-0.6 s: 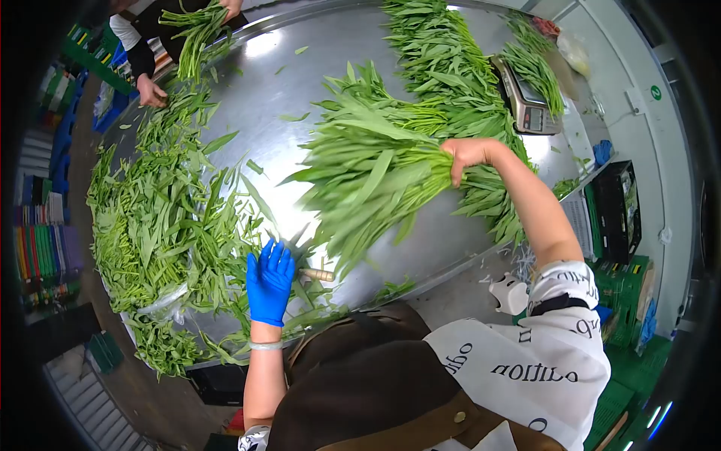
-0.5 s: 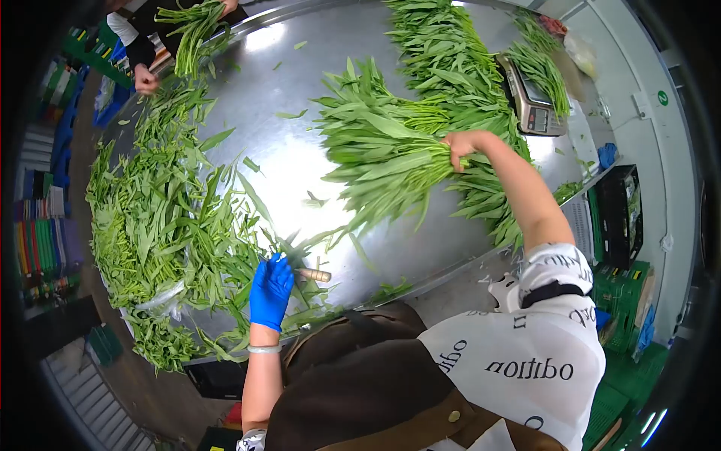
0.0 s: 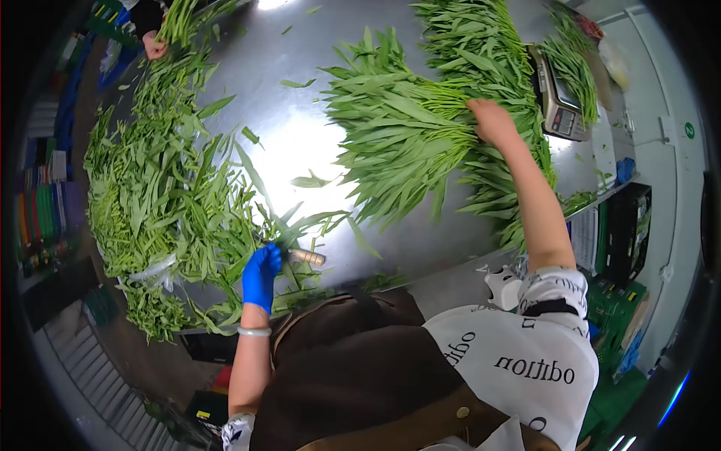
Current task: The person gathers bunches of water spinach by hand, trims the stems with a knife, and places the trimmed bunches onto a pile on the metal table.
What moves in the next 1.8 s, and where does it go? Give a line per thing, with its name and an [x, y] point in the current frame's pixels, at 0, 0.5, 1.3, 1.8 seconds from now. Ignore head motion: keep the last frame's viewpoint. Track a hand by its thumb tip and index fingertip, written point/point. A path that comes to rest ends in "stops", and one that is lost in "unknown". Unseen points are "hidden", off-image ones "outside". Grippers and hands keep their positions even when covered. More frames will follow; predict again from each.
bunch of trimmed water spinach: [406, 150] [402, 165] stops
wooden-handled knife: [295, 254] [278, 251] hidden hidden
left hand: [263, 252]/[269, 245] [256, 201]/[250, 181] [119, 277]/[110, 264] [125, 282]/[118, 265]
right hand: [477, 125]/[468, 107] [307, 263]/[294, 250] [189, 291]/[180, 286] [178, 293]/[174, 290]

